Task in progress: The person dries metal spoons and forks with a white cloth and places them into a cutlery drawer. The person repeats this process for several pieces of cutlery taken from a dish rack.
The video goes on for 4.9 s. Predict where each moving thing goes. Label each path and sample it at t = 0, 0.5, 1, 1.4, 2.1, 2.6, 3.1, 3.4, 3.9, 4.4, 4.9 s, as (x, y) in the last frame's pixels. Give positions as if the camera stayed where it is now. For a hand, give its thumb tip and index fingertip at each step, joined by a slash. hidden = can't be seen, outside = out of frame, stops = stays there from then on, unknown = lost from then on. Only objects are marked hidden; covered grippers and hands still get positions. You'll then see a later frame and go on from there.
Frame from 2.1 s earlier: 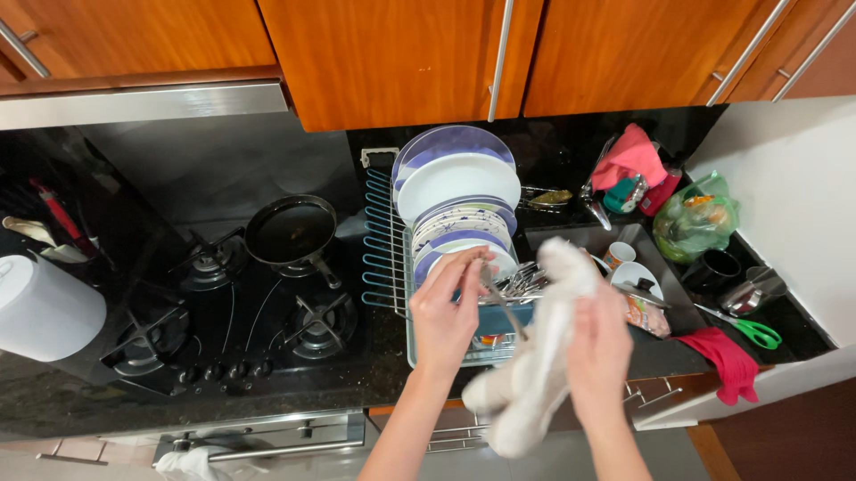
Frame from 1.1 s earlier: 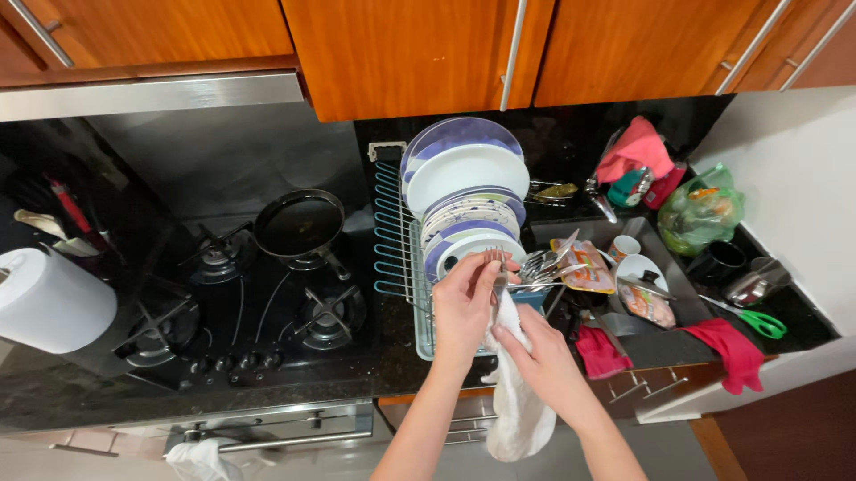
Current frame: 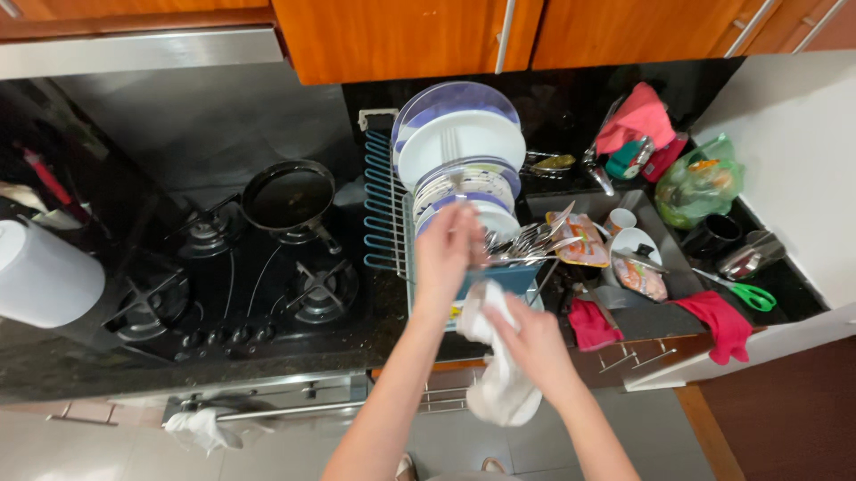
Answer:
white cloth: (500, 361) (520, 336) (506, 369) (555, 331) (528, 365) (537, 358) (516, 361) (530, 362) (541, 359) (533, 373) (529, 363)
metal fork: (459, 191) (497, 298) (489, 303) (500, 286) (520, 318) (546, 300) (523, 301) (531, 321) (549, 307) (545, 305) (537, 305)
left hand: (471, 214)/(480, 210) (486, 314)/(495, 319) (486, 318)/(488, 330) (483, 317)/(492, 330) (507, 338)/(498, 343) (514, 341)/(499, 337) (497, 333)/(501, 330) (507, 338)/(512, 353) (506, 339)/(508, 364) (513, 342)/(505, 361) (510, 338)/(509, 352)
right hand: (489, 316)/(491, 308) (509, 304)/(503, 278) (501, 306)/(491, 288) (579, 283)/(578, 261) (554, 287)/(545, 281) (565, 284)/(551, 288) (519, 304)/(515, 294) (555, 292)/(549, 293) (566, 289)/(559, 293) (553, 295)/(545, 290) (544, 300)/(538, 293)

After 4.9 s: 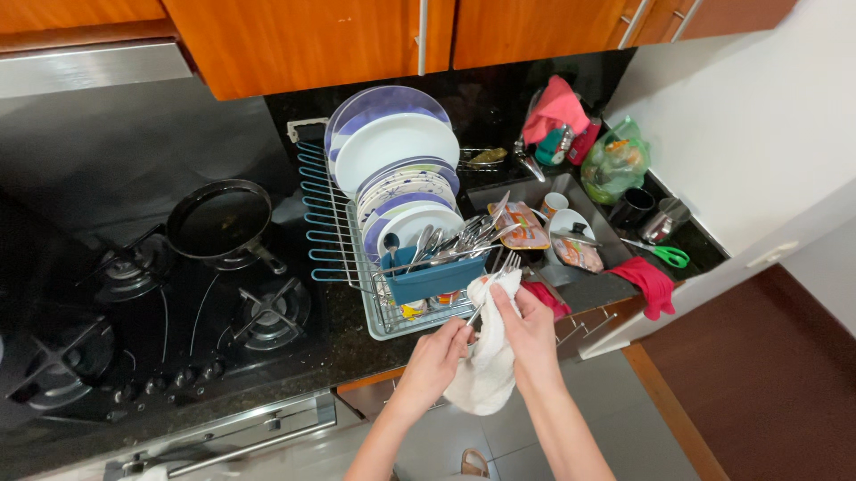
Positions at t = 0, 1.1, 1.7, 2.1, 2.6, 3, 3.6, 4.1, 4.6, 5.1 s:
white cloth: (488, 350) (498, 378) (479, 405) (491, 407) (515, 438) (517, 455) outside outside outside outside
metal fork: (488, 294) (497, 328) (486, 344) (515, 338) (589, 368) (581, 381) (655, 456) (620, 471) (545, 463) (483, 441)
wood-fronted cutlery drawer: (388, 386) (388, 386) (388, 386) (388, 386) (401, 378) (411, 383) (430, 407) (437, 430) (445, 463) (446, 459)
left hand: (467, 330)/(468, 343) (464, 358)/(461, 379) (462, 371)/(479, 357) (467, 379)/(460, 393) (410, 395)/(401, 373) (407, 404)/(401, 388) (414, 426)/(409, 401) outside/(420, 457) outside outside
right hand: (493, 288)/(487, 283) (518, 330)/(499, 329) (494, 335)/(488, 321) (507, 343)/(502, 340) (551, 376)/(535, 381) (546, 390)/(534, 386) (629, 474)/(607, 461) outside outside (478, 475)/(504, 454)

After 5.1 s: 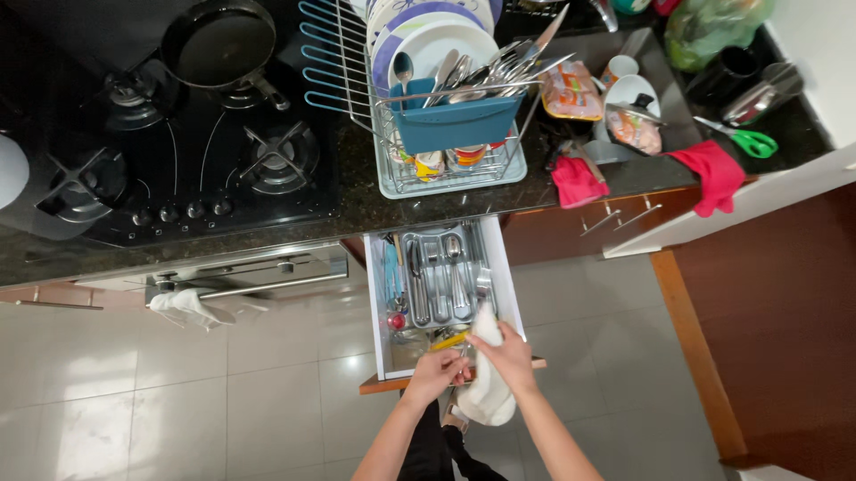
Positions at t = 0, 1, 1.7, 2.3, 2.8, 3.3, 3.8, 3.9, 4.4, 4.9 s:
white cloth: (487, 374) (489, 342) (488, 324) (475, 291) (481, 283) (510, 215) (560, 177) (564, 170) (580, 145) (575, 137)
metal fork: (479, 307) (432, 276) (432, 271) hidden hidden hidden hidden hidden hidden hidden
metal spoon: hidden hidden hidden hidden hidden hidden hidden hidden (503, 57) (507, 4)
wood-fronted cutlery drawer: (445, 321) (445, 321) (445, 321) (438, 280) (432, 257) (427, 238) stops
left hand: (468, 360)/(467, 376) (438, 309)/(435, 315) (438, 299)/(439, 301) (431, 285)/(424, 305) (417, 285)/(412, 274) (494, 238)/(495, 211) (474, 102)/(477, 92) (477, 87)/(483, 68) (497, 68)/(500, 64) (502, 6)/outside
right hand: (468, 334)/(499, 322) (492, 344)/(498, 340) (491, 329)/(496, 322) (477, 277)/(485, 269) (491, 270)/(508, 289) (498, 216)/(516, 204) (579, 125)/(602, 105) (571, 125)/(587, 105) (604, 93)/(596, 122) (599, 88)/(581, 86)

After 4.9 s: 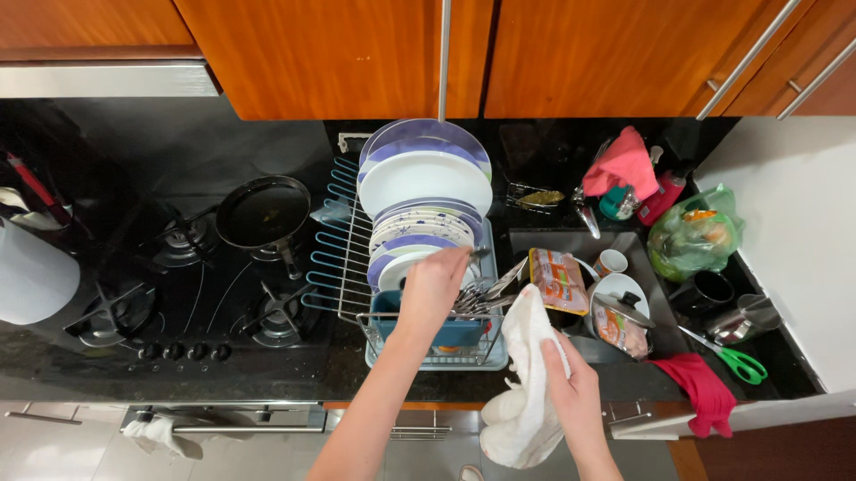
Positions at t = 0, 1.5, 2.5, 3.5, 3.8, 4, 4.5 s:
white cloth: (527, 381) (451, 438) (458, 450) outside outside outside outside
metal spoon: (472, 258) (488, 279) (464, 406) outside outside outside outside
left hand: (467, 260)/(469, 246) (480, 337)/(485, 321) (431, 430)/(441, 430) outside outside outside outside
right hand: (548, 344)/(537, 330) (462, 356)/(474, 364) (455, 417)/(464, 406) outside outside outside outside

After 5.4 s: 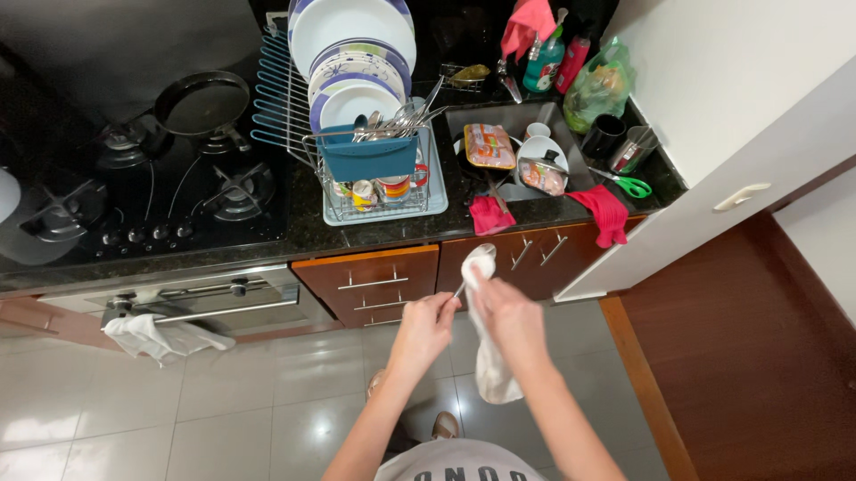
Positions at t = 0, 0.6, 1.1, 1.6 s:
white cloth: (487, 334) (495, 312) (493, 319) (499, 317)
right hand: (477, 293)/(471, 274) (478, 296)/(472, 278) (484, 290)/(474, 263) (504, 266)/(499, 243)

